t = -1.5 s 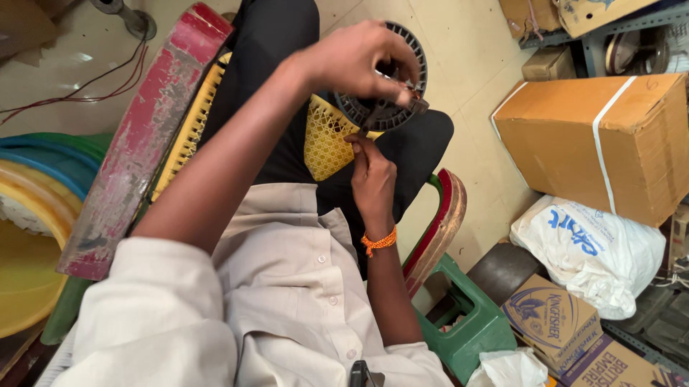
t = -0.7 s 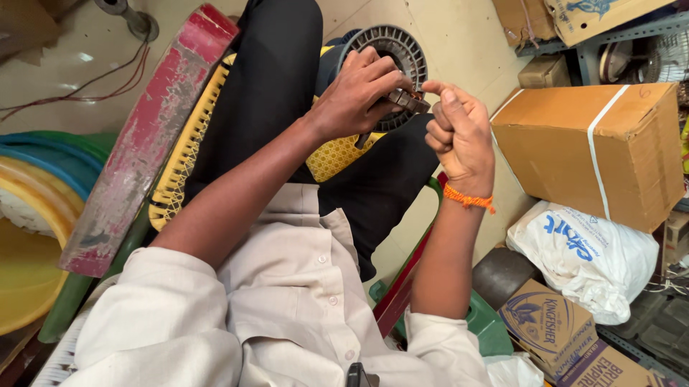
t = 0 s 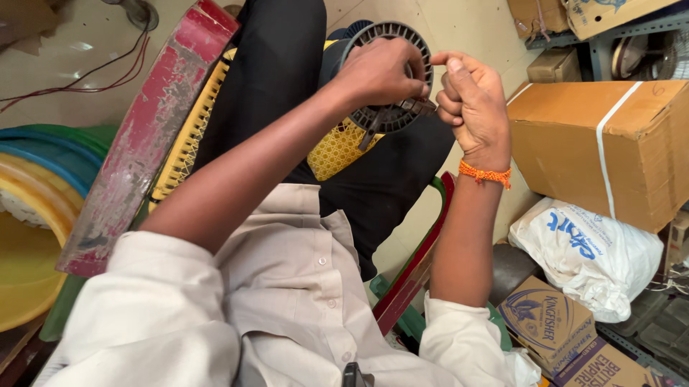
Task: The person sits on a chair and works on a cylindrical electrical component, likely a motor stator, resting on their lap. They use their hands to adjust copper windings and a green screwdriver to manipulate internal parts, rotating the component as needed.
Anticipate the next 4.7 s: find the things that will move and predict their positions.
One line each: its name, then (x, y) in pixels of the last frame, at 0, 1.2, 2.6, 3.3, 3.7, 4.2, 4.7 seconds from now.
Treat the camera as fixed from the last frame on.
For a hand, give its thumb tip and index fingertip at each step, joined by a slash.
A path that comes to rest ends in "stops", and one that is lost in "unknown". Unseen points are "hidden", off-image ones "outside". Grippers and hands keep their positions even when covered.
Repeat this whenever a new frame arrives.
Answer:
motor stator with copper windings and shaft: (405, 104) (400, 101) (402, 96) (399, 95) (400, 96) (398, 97) (393, 92)
left hand: (426, 85)/(417, 68) (395, 119)/(415, 93) (425, 79)/(423, 47) (409, 84)/(441, 15) (411, 80)/(425, 55) (390, 119)/(408, 86) (389, 105)/(405, 82)
right hand: (452, 60)/(434, 63) (382, 151)/(375, 148) (440, 69)/(425, 61) (413, 115)/(404, 114) (375, 132)/(371, 131) (365, 156)/(357, 156) (361, 163)/(354, 160)

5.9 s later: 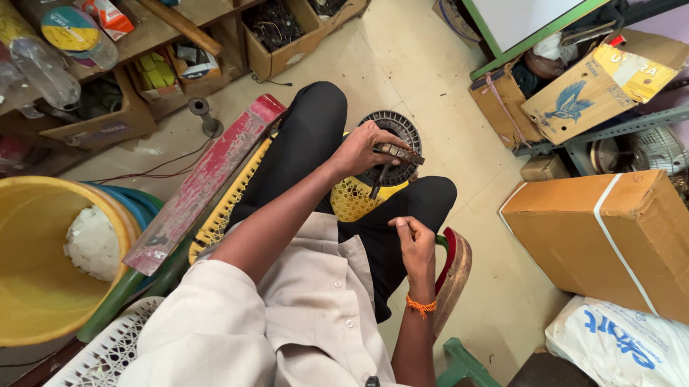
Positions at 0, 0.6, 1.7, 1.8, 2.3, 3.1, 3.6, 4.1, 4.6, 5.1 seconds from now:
motor stator with copper windings and shaft: (396, 153) (402, 144) (403, 137) (404, 133) (407, 133) (407, 135) (399, 151) (398, 152) (398, 161) (398, 160)
left hand: (399, 164)/(409, 146) (402, 156)/(408, 134) (401, 148)/(409, 124) (405, 137)/(406, 113) (408, 134)/(406, 108) (406, 140)/(408, 117) (394, 163)/(412, 119) (396, 163)/(406, 134) (402, 180)/(410, 133) (396, 169)/(403, 150)
right hand: (399, 219)/(392, 223) (407, 231)/(404, 227) (504, 274)/(495, 273) (509, 276)/(500, 277) (508, 276)/(499, 278) (502, 265)/(498, 258) (406, 225)/(400, 220) (403, 187)/(414, 172) (416, 192)/(410, 200) (406, 204)/(402, 201)

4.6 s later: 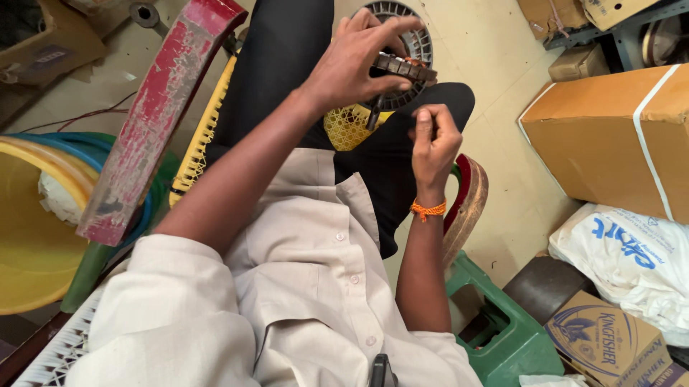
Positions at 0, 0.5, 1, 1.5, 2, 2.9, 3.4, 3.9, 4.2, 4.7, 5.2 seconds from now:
left hand: (407, 93)/(417, 26) (399, 79)/(408, 52) (396, 74)/(403, 53) (397, 73)/(403, 54) (397, 79)/(404, 57) (419, 58)/(419, 55) (397, 73)/(416, 62) (415, 63)/(409, 64) (402, 100)/(408, 51) (401, 83)/(399, 60) (392, 80)/(401, 59)
right hand: (424, 108)/(417, 118) (412, 123)/(407, 119) (411, 122)/(404, 114) (414, 122)/(407, 115) (404, 119)/(398, 126) (396, 123)/(392, 128) (405, 120)/(400, 127) (405, 118)/(399, 123) (402, 117)/(396, 123) (402, 123)/(399, 124) (449, 103)/(439, 106)

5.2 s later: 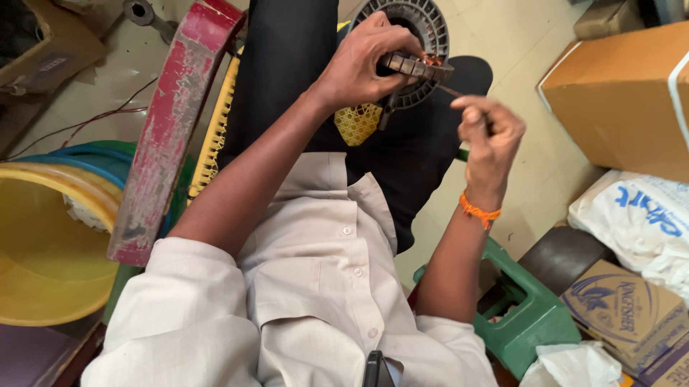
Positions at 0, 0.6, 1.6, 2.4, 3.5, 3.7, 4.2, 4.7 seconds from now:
left hand: (407, 78)/(416, 57) (429, 38)/(423, 23) (410, 45)/(415, 38) (413, 52)/(413, 47) (413, 83)/(416, 57) (409, 82)/(414, 58) (415, 77)/(409, 53) (419, 48)/(419, 43)
right hand: (469, 104)/(458, 106) (450, 27)/(432, 26) (432, 93)/(437, 92) (410, 93)/(406, 93) (449, 77)/(437, 79) (451, 67)/(438, 73) (445, 27)/(432, 32) (444, 42)/(435, 49)

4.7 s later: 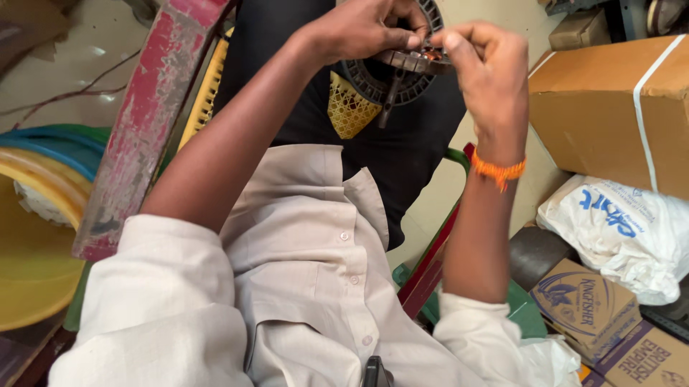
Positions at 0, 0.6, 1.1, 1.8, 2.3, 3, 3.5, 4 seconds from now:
left hand: (420, 43)/(419, 38) (421, 86)/(443, 32) (413, 78)/(423, 51) (430, 40)/(434, 32) (413, 43)/(416, 36) (416, 77)/(429, 49) (415, 72)/(426, 47) (423, 65)/(418, 38)
right hand: (449, 37)/(439, 44) (409, 113)/(405, 107) (477, 79)/(464, 84) (451, 34)/(433, 21) (427, 81)/(425, 75) (447, 106)/(439, 115) (460, 72)/(443, 76) (445, 31)/(428, 28)

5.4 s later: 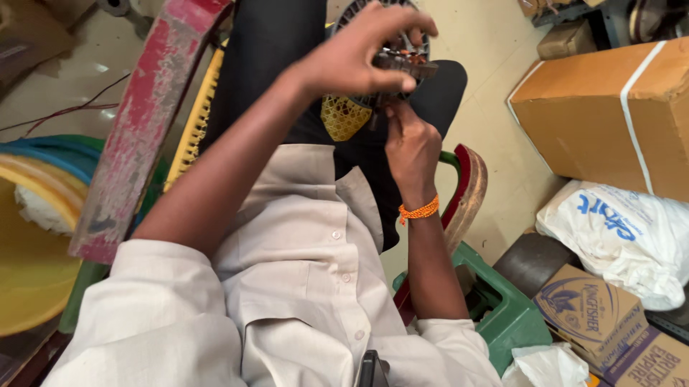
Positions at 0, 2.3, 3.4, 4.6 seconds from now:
motor stator with copper windings and shaft: (401, 61) (331, 56) (396, 68) (395, 67)
green-handled screwdriver: hidden outside (475, 111) (436, 97)
left hand: (407, 86)/(423, 35) outside (379, 88)/(410, 45) (391, 80)/(400, 49)
right hand: (395, 109)/(389, 101) outside (469, 110)/(483, 95) (416, 92)/(429, 80)

